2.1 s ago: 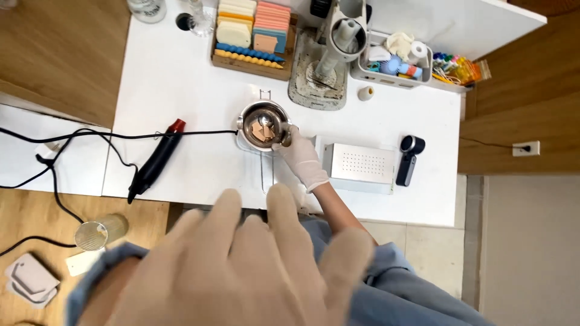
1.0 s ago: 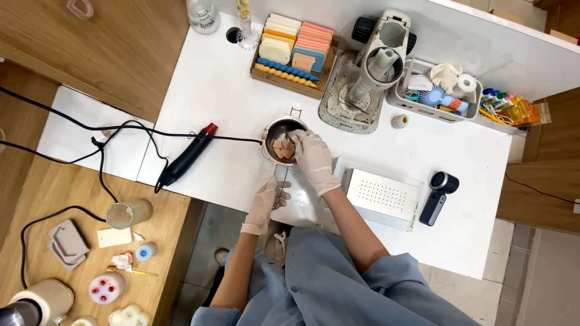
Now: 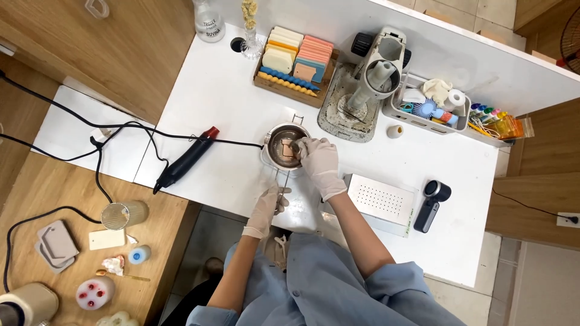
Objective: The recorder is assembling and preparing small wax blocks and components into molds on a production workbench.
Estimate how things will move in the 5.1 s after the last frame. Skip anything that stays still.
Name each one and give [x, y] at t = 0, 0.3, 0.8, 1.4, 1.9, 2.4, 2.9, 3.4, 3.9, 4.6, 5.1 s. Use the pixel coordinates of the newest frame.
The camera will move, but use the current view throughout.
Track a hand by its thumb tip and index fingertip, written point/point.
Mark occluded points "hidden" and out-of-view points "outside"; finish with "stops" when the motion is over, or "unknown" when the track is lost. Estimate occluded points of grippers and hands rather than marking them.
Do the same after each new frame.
small metal spoon: [295, 147] [292, 149] [295, 145] [294, 140] [296, 152] [302, 145] [300, 149] [301, 156] [304, 152] [303, 159] [300, 155]
left hand: [275, 183]/[291, 193] [275, 183]/[291, 193] [274, 185]/[284, 191] [268, 183]/[278, 189] [267, 182]/[277, 188] [272, 184]/[282, 190] [272, 184]/[282, 190] [273, 183]/[282, 189] [272, 186]/[281, 192] [280, 179]/[268, 176] [303, 186]/[275, 164]
right hand: [300, 146]/[301, 141] [302, 140]/[302, 136] [296, 135]/[301, 133] [300, 133]/[302, 133] [306, 141]/[306, 140] [307, 144]/[311, 144] [308, 146]/[311, 145] [310, 145]/[311, 144] [309, 142]/[311, 140] [313, 150]/[314, 149] [305, 150]/[309, 152]

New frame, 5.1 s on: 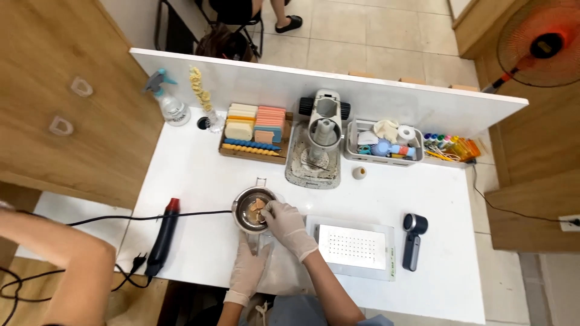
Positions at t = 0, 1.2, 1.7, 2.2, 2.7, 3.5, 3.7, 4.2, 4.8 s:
left hand: [268, 246]/[241, 229] [262, 244]/[246, 231] [258, 246]/[240, 226] stops
right hand: [264, 210]/[270, 211] [265, 209]/[262, 201] [267, 207]/[269, 203] [267, 207]/[270, 203] [270, 206]/[271, 204] [262, 214]/[260, 207] [263, 211]/[265, 207] stops

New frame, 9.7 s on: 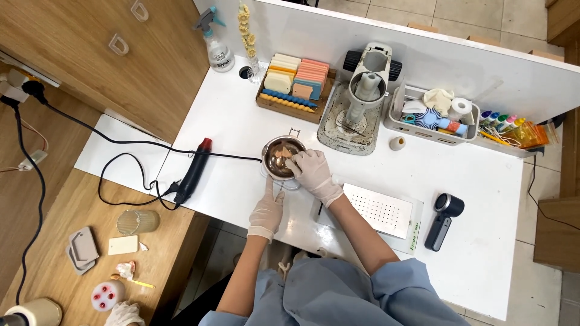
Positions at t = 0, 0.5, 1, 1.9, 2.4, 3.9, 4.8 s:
left hand: [282, 195]/[267, 174] [281, 195]/[267, 175] [281, 196]/[266, 174] [282, 195]/[267, 175] [282, 196]/[267, 176] [306, 152]/[304, 143] [333, 156]/[334, 149]
right hand: [291, 164]/[294, 163] [290, 164]/[295, 163] [294, 166]/[290, 163] [291, 163]/[295, 162] [298, 157]/[301, 157] [294, 192]/[301, 195] [318, 184]/[324, 191]

